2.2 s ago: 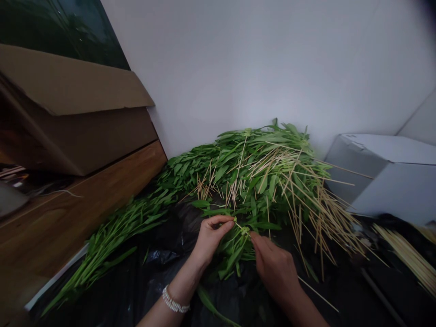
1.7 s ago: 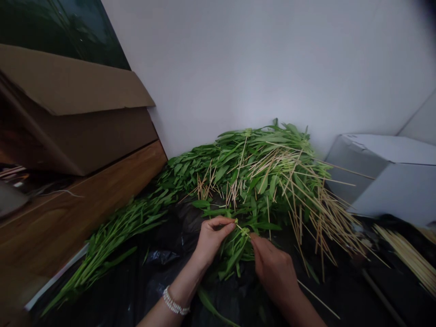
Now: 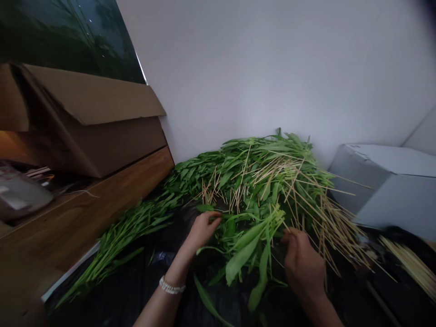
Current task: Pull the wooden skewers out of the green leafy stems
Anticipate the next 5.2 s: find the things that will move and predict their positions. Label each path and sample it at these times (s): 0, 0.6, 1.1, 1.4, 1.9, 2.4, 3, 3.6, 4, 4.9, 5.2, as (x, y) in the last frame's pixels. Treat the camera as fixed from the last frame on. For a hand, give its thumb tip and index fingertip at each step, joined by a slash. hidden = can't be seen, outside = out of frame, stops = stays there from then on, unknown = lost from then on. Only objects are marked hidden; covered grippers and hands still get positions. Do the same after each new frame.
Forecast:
wooden skewer with green leafy stems: (281, 224) (278, 227) (249, 230) (249, 231) (248, 231) (248, 231) (248, 233) (247, 233) (250, 231) (254, 230) (270, 226)
green leafy stem: hidden (222, 220) (209, 243) (210, 248) (210, 248) (215, 248) (222, 245) (223, 246) hidden hidden hidden
left hand: (221, 217)/(223, 214) (226, 208)/(228, 205) (234, 213)/(234, 211) (233, 216)/(233, 214) (234, 218)/(234, 215) (234, 216)/(236, 214) (237, 221)/(237, 221) (236, 219)/(239, 218) (240, 230)/(239, 220) (227, 225)/(229, 221) (213, 207)/(211, 206)
right hand: (292, 237)/(285, 232) (288, 242)/(279, 236) (266, 245)/(257, 238) (265, 247)/(256, 237) (264, 246)/(256, 238) (264, 247)/(255, 239) (264, 249)/(254, 242) (262, 248)/(252, 242) (265, 245)/(255, 239) (269, 244)/(261, 236) (277, 243)/(270, 238)

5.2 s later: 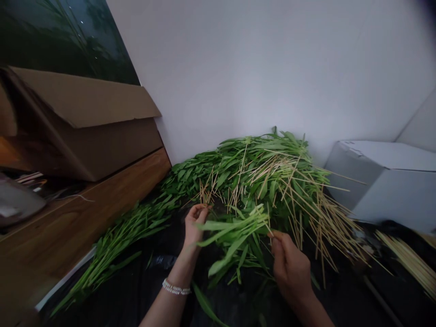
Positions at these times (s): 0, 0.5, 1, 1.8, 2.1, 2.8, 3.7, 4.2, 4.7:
wooden skewer with green leafy stems: (267, 225) (245, 233) (244, 232) (245, 233) (244, 233) (245, 233) (242, 236) (242, 231) (246, 202)
green leafy stem: (203, 221) (210, 254) (209, 254) (218, 249) (219, 249) (222, 248) (221, 251) hidden hidden
left hand: (210, 208)/(208, 208) (229, 219)/(230, 216) (231, 221)/(231, 219) (231, 223)/(231, 216) (230, 221)/(230, 218) (232, 222)/(232, 220) (234, 223)/(232, 225) (238, 235)/(237, 220) (216, 212)/(199, 194)
right hand: (274, 243)/(267, 237) (260, 246)/(252, 242) (259, 247)/(252, 241) (260, 247)/(251, 242) (259, 248)/(250, 241) (259, 248)/(250, 244) (257, 250)/(248, 244) (258, 247)/(249, 240) (267, 237)/(261, 234)

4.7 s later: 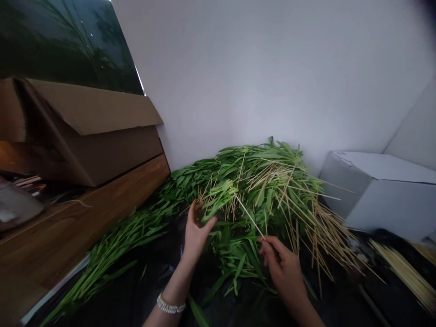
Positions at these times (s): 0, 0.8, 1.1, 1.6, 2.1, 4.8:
wooden skewer with green leafy stems: (244, 209) (225, 192) (238, 158) (258, 149) hidden hidden
left hand: (215, 219)/(198, 201) (242, 210)/(243, 213) (239, 176)/(243, 175) (249, 166)/(252, 164) (241, 249)/(250, 246) (225, 296)/(227, 299)
right hand: (265, 245)/(258, 242) (258, 247)/(252, 244) (257, 249)/(250, 245) (252, 252)/(245, 249) (277, 238)/(272, 232) outside/(315, 312)

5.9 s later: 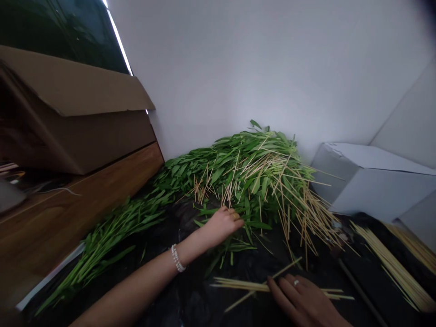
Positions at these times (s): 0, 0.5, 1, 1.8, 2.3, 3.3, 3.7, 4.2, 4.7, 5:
bunch of bare wooden skewers: (272, 288) (262, 294) (251, 292) (248, 274) stops
single wooden skewer: hidden hidden hidden (262, 218) (271, 237) (271, 244) stops
green leafy stem: hidden hidden hidden (233, 243) (221, 232) (225, 238) (225, 239) (227, 239) (231, 242) (227, 241)
left hand: (239, 228)/(243, 227) (222, 218)/(225, 217) (233, 218)/(234, 221) (249, 236)/(250, 236) (228, 213)/(229, 212) (232, 217)/(232, 215) (234, 218)/(232, 216) (233, 217)/(231, 215) (235, 220)/(232, 218) (232, 217)/(233, 216)
right hand: (286, 295)/(265, 281) (278, 267)/(270, 267) (251, 289)/(254, 293) (262, 221)/(258, 218) (261, 232)/(251, 220) (259, 236)/(247, 223) (257, 238)/(246, 224) stops

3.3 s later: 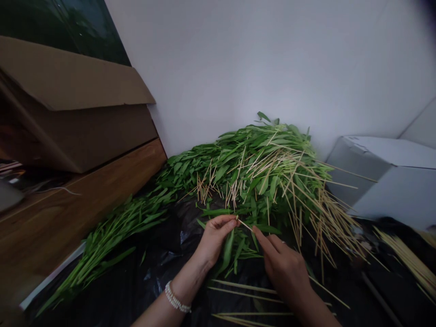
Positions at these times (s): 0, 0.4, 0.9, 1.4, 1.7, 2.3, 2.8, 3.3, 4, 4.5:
single wooden skewer: (283, 255) (284, 257) (284, 257) (284, 260) (282, 259) (276, 261) (303, 232) (301, 237) (287, 252) (287, 253)
green leafy stem: (229, 245) (229, 246) (231, 247) (236, 250) (232, 249) (248, 265) (321, 244) (308, 249) (247, 252) (246, 252)
green leafy stem: hidden hidden hidden hidden hidden hidden hidden (250, 254) (231, 247) (231, 247)
left hand: (237, 222)/(237, 218) (239, 223)/(237, 220) (238, 222)/(236, 219) (240, 225)/(237, 222) (237, 222)/(238, 220) (251, 236)/(250, 236) (252, 242)/(253, 241) (259, 256)/(260, 256) (239, 223)/(241, 219) (239, 224)/(240, 220)
right hand: (268, 245)/(254, 229) (266, 247)/(253, 230) (265, 247)/(253, 230) (266, 248)/(253, 231) (265, 248)/(252, 231) (262, 248)/(252, 240) (301, 230)/(293, 228) (290, 232)/(284, 242) (270, 243)/(259, 232) (270, 243)/(259, 233)

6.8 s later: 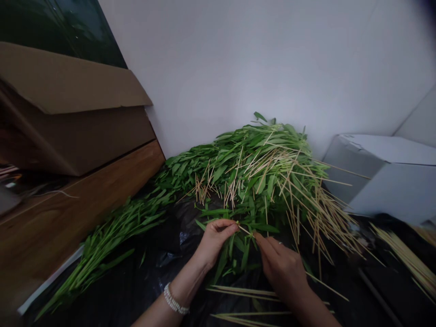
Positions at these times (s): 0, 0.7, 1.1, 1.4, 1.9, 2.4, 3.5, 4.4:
single wooden skewer: (282, 254) (290, 245) (306, 237) (304, 234) (294, 241) (282, 252) (281, 254) (294, 239)
green leafy stem: (246, 254) (253, 245) (316, 250) (297, 252) (285, 258) (247, 258) (246, 258) (270, 250)
green leafy stem: (226, 251) (247, 246) (309, 251) (294, 252) (281, 258) (241, 254) (242, 256) (264, 248)
green leafy stem: hidden hidden hidden (249, 251) (238, 241) (232, 245) (233, 248) (261, 248)
left hand: (238, 227)/(237, 226) (245, 231)/(247, 230) (237, 229)/(243, 228) (256, 257)/(259, 248) (241, 229)/(243, 229) (237, 223)/(237, 219) (238, 226)/(239, 224) (231, 219)/(234, 218)
right hand: (263, 245)/(253, 235) (277, 237)/(268, 228) (295, 234)/(287, 220) (294, 233)/(287, 220) (282, 237)/(275, 225) (266, 244)/(256, 234) (264, 245)/(254, 236) (283, 235)/(275, 226)

